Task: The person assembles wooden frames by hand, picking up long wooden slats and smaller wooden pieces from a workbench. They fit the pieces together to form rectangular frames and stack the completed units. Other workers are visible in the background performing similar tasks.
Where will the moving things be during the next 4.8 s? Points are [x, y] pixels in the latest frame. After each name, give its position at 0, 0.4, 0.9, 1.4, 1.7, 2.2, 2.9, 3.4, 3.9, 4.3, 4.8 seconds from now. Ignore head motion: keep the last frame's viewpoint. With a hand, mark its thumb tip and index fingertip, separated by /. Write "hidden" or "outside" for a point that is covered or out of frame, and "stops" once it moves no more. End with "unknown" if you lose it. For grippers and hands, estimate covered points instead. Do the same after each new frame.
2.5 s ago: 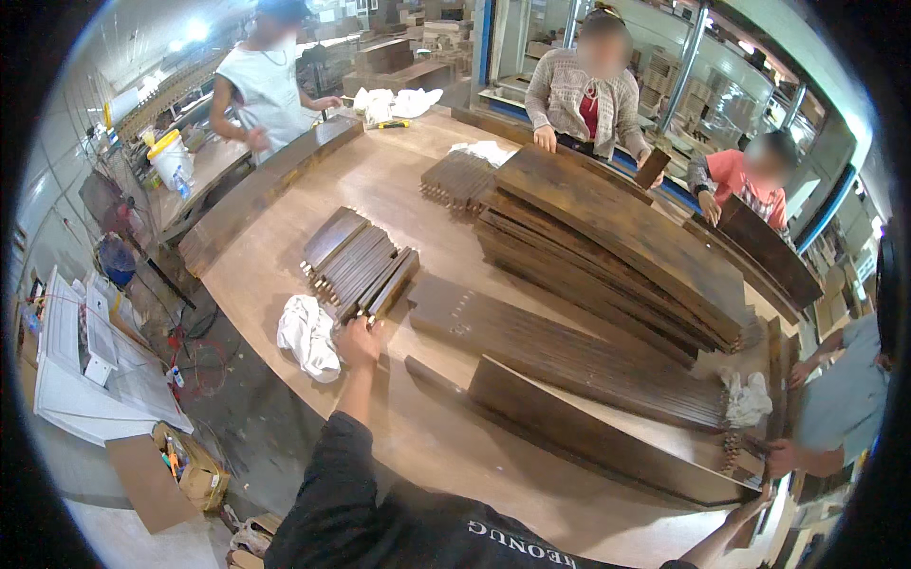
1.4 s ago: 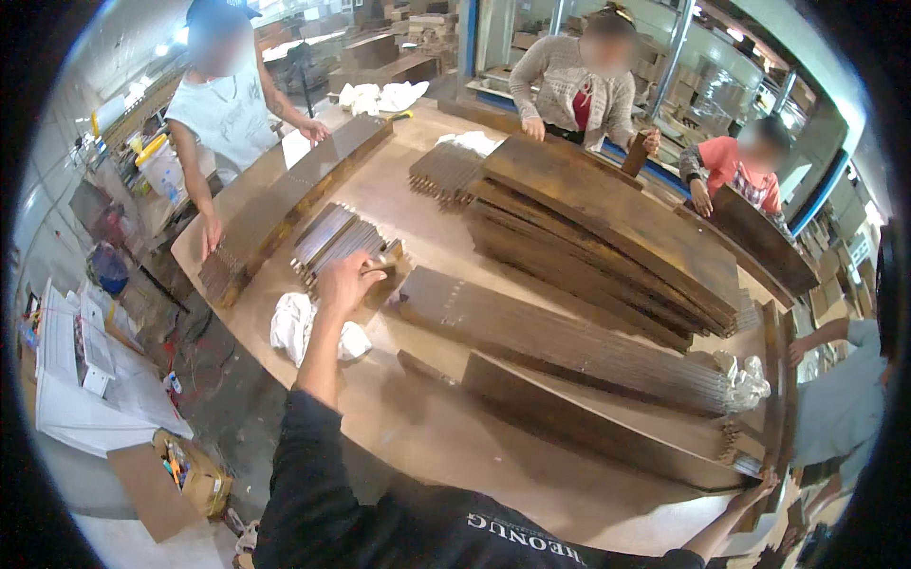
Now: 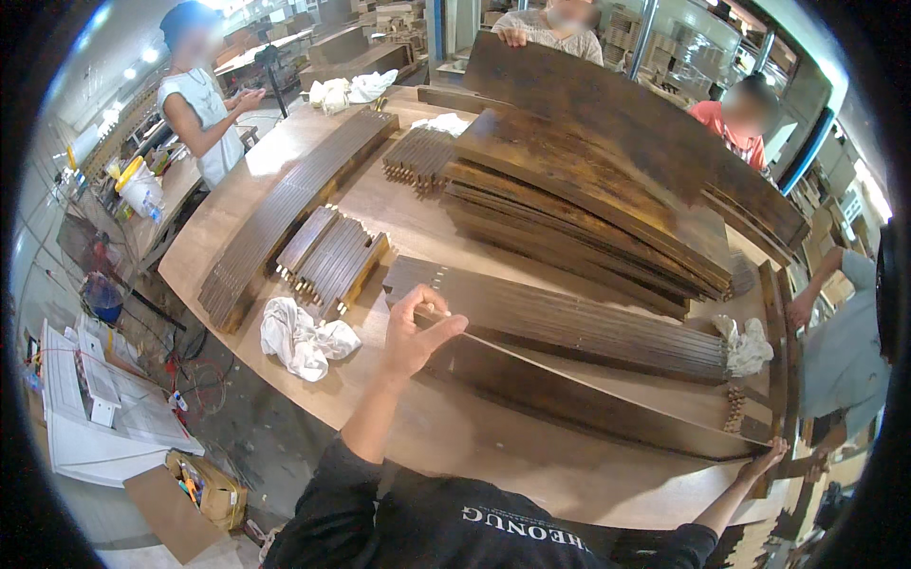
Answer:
wide dark wooden panel: [598, 404] [590, 406] [583, 411] [589, 412] [596, 421] [596, 413] [598, 437] [583, 465] [565, 482] [599, 486] [623, 462]
long dark wooden slat: [576, 422] [576, 422] [576, 422] [576, 422] [576, 422] [576, 422] [594, 436] [605, 445] [581, 454] [637, 466] hidden
short wooden piece with dowels: [427, 316] [422, 319] [412, 325] [430, 336] [439, 344] [453, 339] [416, 346] [388, 383] [361, 392] [414, 393] hidden
short wooden piece with dowels: [764, 469] [765, 470] hidden hidden hidden hidden hidden hidden [731, 506] [731, 494] [751, 478]
long dark wooden slat: [562, 346] [562, 346] [562, 346] [562, 346] [562, 346] [562, 346] [562, 346] [562, 346] [591, 356] [589, 375] [613, 351]
left hand: [462, 321]/[441, 315] [455, 317]/[437, 316] [445, 323]/[426, 324] [459, 332]/[437, 331] [468, 340]/[445, 338] [478, 339]/[454, 334] [424, 334]/[423, 333] [396, 364]/[397, 363] [498, 345]/[501, 330] [491, 371]/[506, 356] [494, 360]/[517, 326]
right hand: [778, 443]/[780, 437] [780, 443]/[781, 437] [778, 453]/[785, 444] [788, 446]/[786, 442] [791, 452]/[784, 447] [789, 454]/[788, 451] [762, 464]/[766, 460] [759, 484]/[761, 478] [758, 502]/[756, 491] [755, 499]/[758, 491] [761, 471]/[764, 472]

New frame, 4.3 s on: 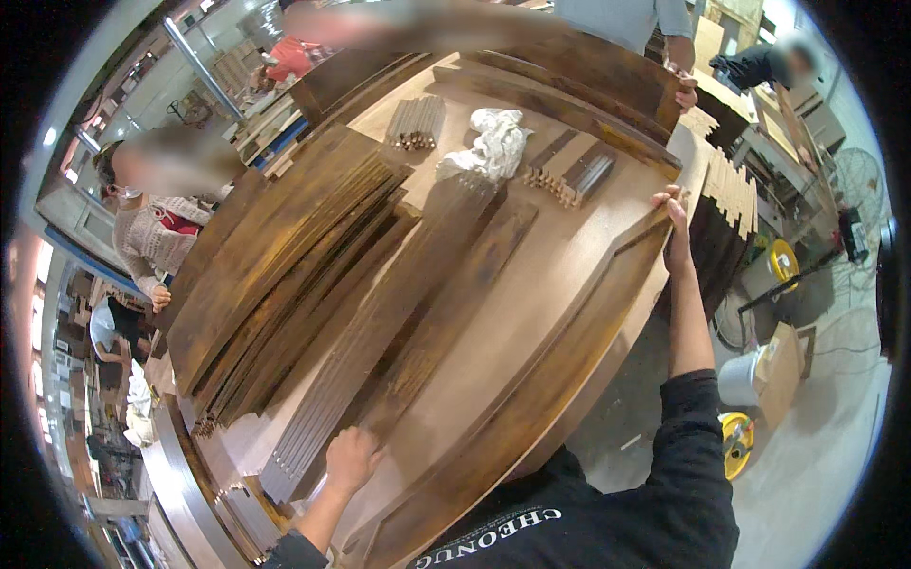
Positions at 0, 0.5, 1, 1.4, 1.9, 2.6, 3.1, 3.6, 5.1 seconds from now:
wide dark wooden panel: [548, 391] [532, 359] [474, 369] [472, 365] [469, 360] [484, 381] [421, 453] [342, 489] [407, 425]
long dark wooden slat: [527, 373] hidden hidden hidden hidden hidden hidden [371, 517] [434, 457]
short wooden piece with dowels: [359, 543] hidden hidden hidden hidden hidden hidden hidden [314, 494]
short wooden piece with dowels: [648, 228] [642, 196] [606, 220] [606, 216] [605, 211] [630, 229] hidden hidden [590, 290]
long dark wooden slat: [434, 341] [408, 318] [444, 288] [437, 299] [448, 287] [458, 298] [411, 350] [292, 412] [385, 338]
left hand: [380, 453]/[368, 436] [353, 467]/[331, 430] [309, 501]/[272, 455] [311, 503]/[274, 461] [312, 498]/[273, 460] [322, 520]/[291, 484] [342, 503]/[303, 473] [278, 519]/[247, 534] [325, 479]/[295, 472]
right hand: [672, 199]/[665, 187] [639, 184]/[645, 174] [595, 206]/[618, 188] unknown

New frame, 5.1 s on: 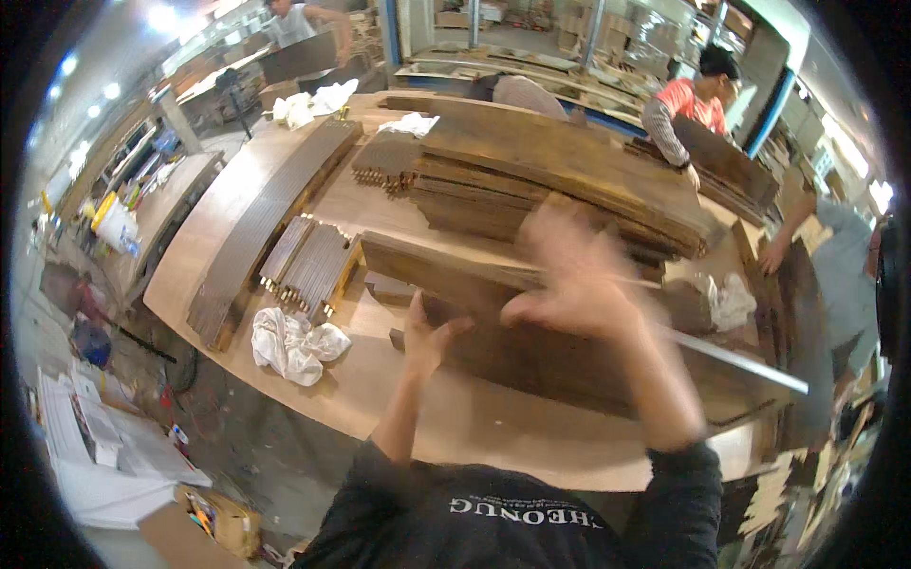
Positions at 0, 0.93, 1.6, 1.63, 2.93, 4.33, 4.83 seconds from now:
wide dark wooden panel: [569, 363] [578, 378] [584, 428] [584, 432] [700, 442] outside outside
long dark wooden slat: [562, 397] [565, 400] [581, 370] [584, 373] [673, 481] outside outside
short wooden piece with dowels: [434, 316] [388, 321] [436, 383] [438, 382] [606, 465] hidden hidden
short wooden piece with dowels: [740, 405] [741, 412] [723, 441] [720, 445] [765, 455] outside outside
long dark wooden slat: [569, 306] [588, 348] [562, 485] [561, 490] [731, 398] outside outside
left hand: [466, 319]/[444, 288] [410, 325]/[378, 297] [440, 430]/[411, 424] [453, 425]/[426, 416] [684, 427]/[688, 390] outside outside
right hand: [537, 290]/[563, 231] [749, 329]/[747, 327] [689, 503]/[693, 488] [679, 506]/[683, 491] [619, 487]/[627, 474] outside outside

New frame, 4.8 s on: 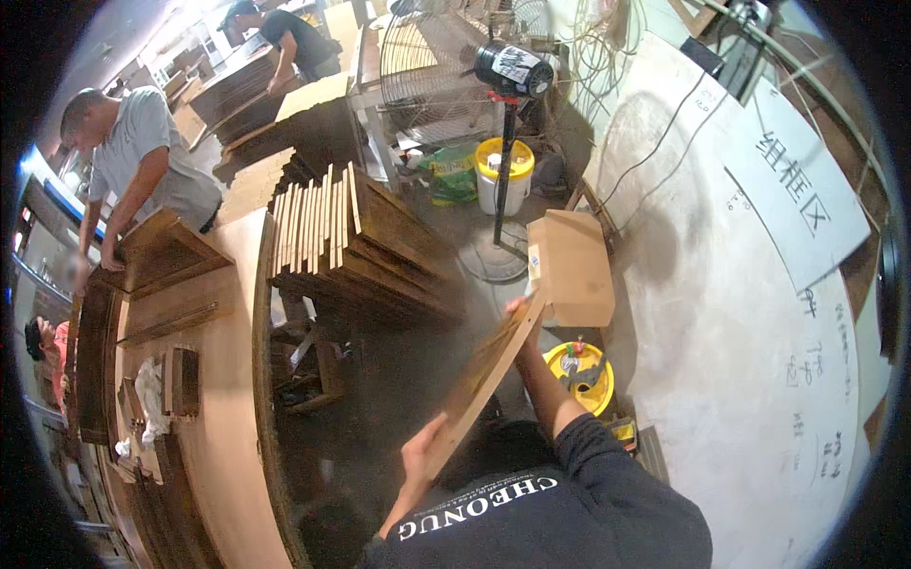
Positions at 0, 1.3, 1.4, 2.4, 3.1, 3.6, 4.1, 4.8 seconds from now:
wide dark wooden panel: [481, 373] [378, 225] [374, 231] [399, 238] [399, 193] [376, 229] [398, 208] [397, 225]
long dark wooden slat: [487, 384] [372, 216] [371, 221] [376, 223] [394, 181] [369, 226] [396, 200] [397, 221]
left hand: [448, 437]/[444, 419] [401, 258]/[394, 269] [398, 268]/[386, 273] [442, 448]/[437, 454] [454, 428]/[445, 434] [448, 409]/[442, 414] [402, 371]/[398, 375] [327, 276]/[330, 291]
right hand: [538, 302]/[523, 298] [368, 211]/[384, 214] [363, 206]/[376, 212] [371, 218]/[382, 227] [388, 180]/[393, 187] [368, 241]/[377, 241] [391, 202]/[398, 203] [389, 225]/[402, 224]

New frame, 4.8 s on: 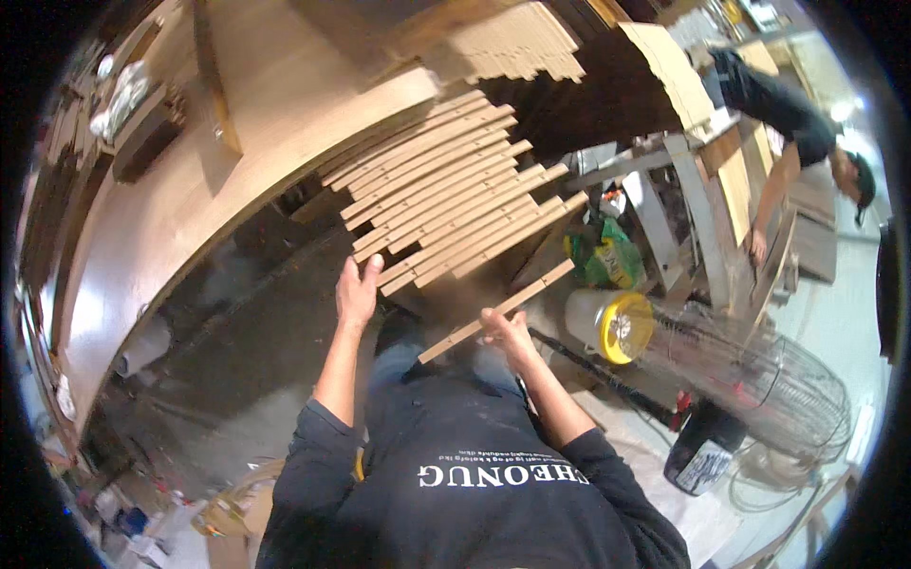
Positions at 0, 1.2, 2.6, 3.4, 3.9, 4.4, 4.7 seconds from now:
wide dark wooden panel: [492, 313] [522, 256] hidden hidden hidden hidden hidden
long dark wooden slat: [498, 310] [529, 252] hidden hidden hidden hidden hidden
left hand: [377, 256]/[366, 254] [391, 259]/[375, 247] [208, 463]/[210, 459] [124, 455]/[125, 455] [75, 425]/[76, 422] [68, 408]/[65, 417] [71, 404]/[64, 416]
right hand: [486, 310]/[498, 311] [530, 254]/[519, 265] [227, 525]/[212, 517] [130, 484]/[131, 482] [74, 397]/[73, 393] [75, 376]/[73, 373] [75, 375]/[73, 372]

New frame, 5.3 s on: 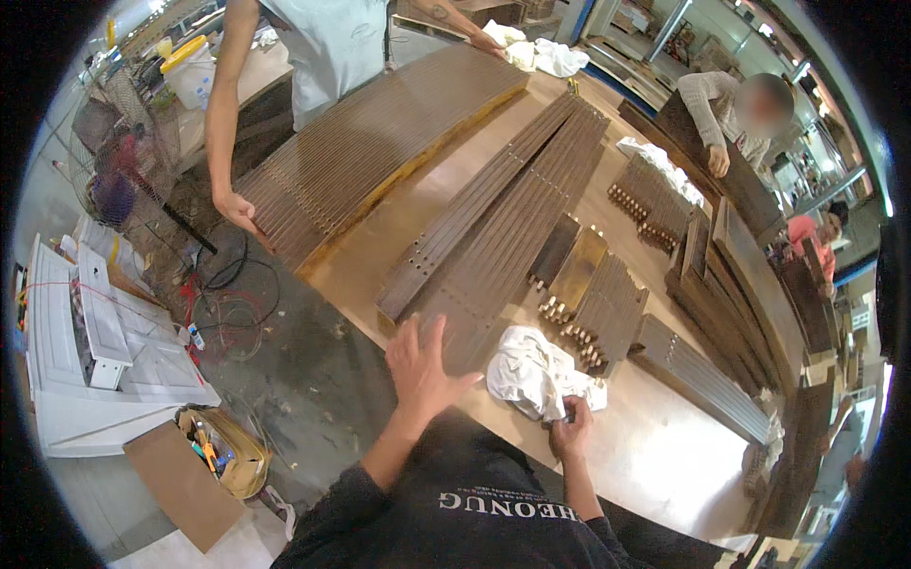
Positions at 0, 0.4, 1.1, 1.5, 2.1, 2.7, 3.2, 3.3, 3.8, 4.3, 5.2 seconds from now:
bundle of long dark wooden slats: [510, 235] [510, 228] [443, 328] [476, 332] [667, 483] outside outside outside hidden outside [761, 499]
left hand: [471, 374]/[437, 315] [475, 347]/[457, 285] [328, 506]/[304, 474] [308, 515]/[302, 502] [476, 499]/[498, 466] [672, 556]/[714, 531] [752, 507]/[775, 484] [725, 508]/[742, 486] [698, 531]/[713, 518] stops
right hand: [559, 410]/[564, 404] [572, 421]/[579, 417] [459, 372]/[394, 371] [516, 378]/[439, 363] [669, 532]/[665, 486] outside unknown

